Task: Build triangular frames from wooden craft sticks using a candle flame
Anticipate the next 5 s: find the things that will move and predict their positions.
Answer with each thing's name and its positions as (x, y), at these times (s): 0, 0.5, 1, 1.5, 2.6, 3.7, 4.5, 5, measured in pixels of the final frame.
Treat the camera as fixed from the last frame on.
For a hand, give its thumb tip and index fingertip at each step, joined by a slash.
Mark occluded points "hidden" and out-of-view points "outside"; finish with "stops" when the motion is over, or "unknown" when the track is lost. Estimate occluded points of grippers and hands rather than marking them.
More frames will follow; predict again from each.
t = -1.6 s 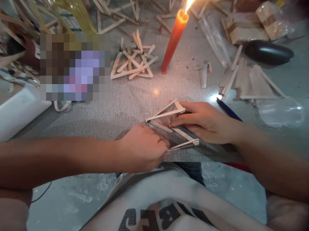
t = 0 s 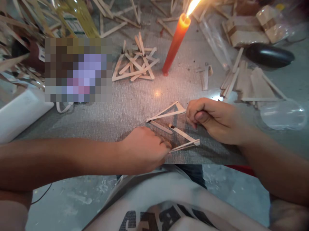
right hand: (194, 115)/(194, 122) (184, 125)/(174, 129) (186, 122)/(174, 127) (179, 123)/(182, 127) (182, 117)/(186, 119) (184, 124)/(174, 130) (182, 126)/(167, 127) (184, 124)/(170, 129)

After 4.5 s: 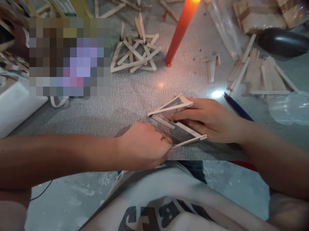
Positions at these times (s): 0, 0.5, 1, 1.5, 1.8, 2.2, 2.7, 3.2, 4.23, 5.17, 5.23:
left hand: (170, 149)/(159, 147) (171, 147)/(159, 147) (171, 148)/(159, 147) (170, 148)/(159, 146) (169, 148)/(158, 148) (170, 147)/(159, 147) (170, 147)/(159, 147) (172, 148)/(158, 146) (155, 115)/(160, 113) (163, 129)/(160, 120) (164, 129)/(160, 122)
right hand: (185, 121)/(170, 122) (188, 119)/(173, 125) (190, 120)/(174, 128) (193, 118)/(183, 119) (188, 118)/(190, 121) (189, 114)/(187, 121) (188, 118)/(174, 127) (189, 118)/(195, 118) (195, 119)/(203, 114) (178, 120)/(180, 117) (178, 120)/(177, 114)

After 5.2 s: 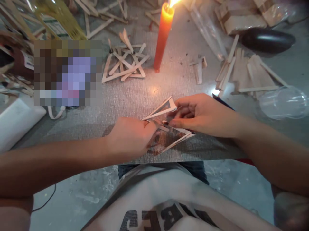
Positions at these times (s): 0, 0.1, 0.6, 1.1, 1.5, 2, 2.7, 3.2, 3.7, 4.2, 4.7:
wooden craft stick frame with two triangles: (168, 126) (168, 126) (167, 130) (175, 128) (173, 124) (169, 115) (172, 115) (171, 116) (171, 116) (171, 115) (169, 114)
left hand: (156, 132)/(154, 124) (157, 133)/(154, 125) (157, 131)/(152, 127) (159, 130)/(156, 131) (176, 147)/(158, 132) (157, 130)/(155, 130) (158, 125)/(161, 125) (158, 123)/(156, 129) (159, 124)/(156, 126) (163, 127)/(156, 128) (158, 125)/(150, 131)
right hand: (169, 123)/(171, 120) (169, 124)/(168, 118) (176, 129)/(169, 135) (178, 133)/(173, 130) (171, 131)/(170, 128) (172, 134)/(171, 128) (171, 135)/(167, 125) (172, 137)/(167, 130) (172, 137)/(166, 129) (173, 134)/(169, 128) (171, 131)/(170, 125)

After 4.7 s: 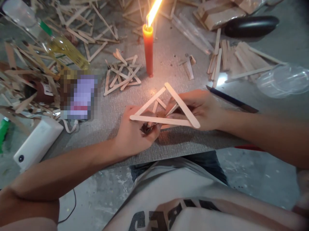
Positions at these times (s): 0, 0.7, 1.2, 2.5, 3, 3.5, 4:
wooden craft stick frame with two triangles: (165, 111) (175, 123) (174, 123) (174, 130) (175, 130) (176, 130) (178, 133)
left hand: (159, 123)/(152, 130) (159, 121)/(157, 125) (163, 123)/(162, 125) (160, 127)/(160, 128) (165, 128)/(160, 129) (166, 126)/(159, 129) (165, 128)/(160, 132)

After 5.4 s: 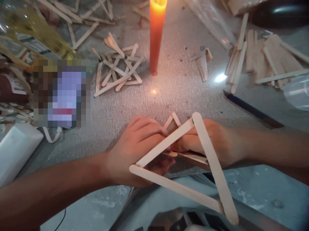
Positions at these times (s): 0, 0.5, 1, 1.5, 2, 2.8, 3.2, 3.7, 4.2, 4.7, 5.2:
wooden craft stick frame with two triangles: (184, 162) (188, 171) (189, 171) (186, 171) (193, 167) (197, 172) (195, 170) (197, 172) (194, 172) (196, 170) (180, 158)
left hand: (174, 157)/(169, 154) (174, 161)/(170, 167) (174, 164)/(168, 167) (171, 158)/(169, 158) (170, 158)/(169, 160) (175, 165)/(169, 162) (176, 166)/(171, 161) (178, 168)/(172, 164) (179, 166)/(172, 165) (176, 166)/(171, 164) (172, 159)/(171, 158)
right hand: (177, 156)/(182, 156) (178, 164)/(182, 161) (179, 164)/(176, 164) (183, 159)/(174, 154) (183, 158)/(179, 160) (182, 162)/(173, 160) (189, 163)/(174, 159) (186, 155)/(177, 163) (176, 152)/(187, 165) (182, 155)/(175, 158) (179, 161)/(177, 156)

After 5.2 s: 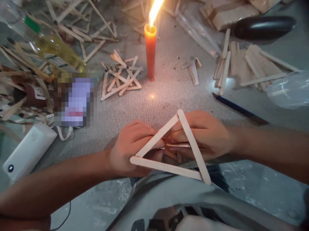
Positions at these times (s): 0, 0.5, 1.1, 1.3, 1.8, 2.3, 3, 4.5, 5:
wooden craft stick frame with two triangles: (173, 149) (172, 148) (164, 130) (160, 127) (154, 111) (160, 128) (168, 118) (172, 128) (172, 128)
left hand: (167, 151)/(165, 149) (163, 147)/(164, 146) (167, 138)/(157, 139) (169, 132)/(154, 131) (163, 118)/(149, 117) (160, 125)/(157, 131) (180, 111)/(171, 118) (188, 195)/(188, 196) (201, 199)/(189, 192)

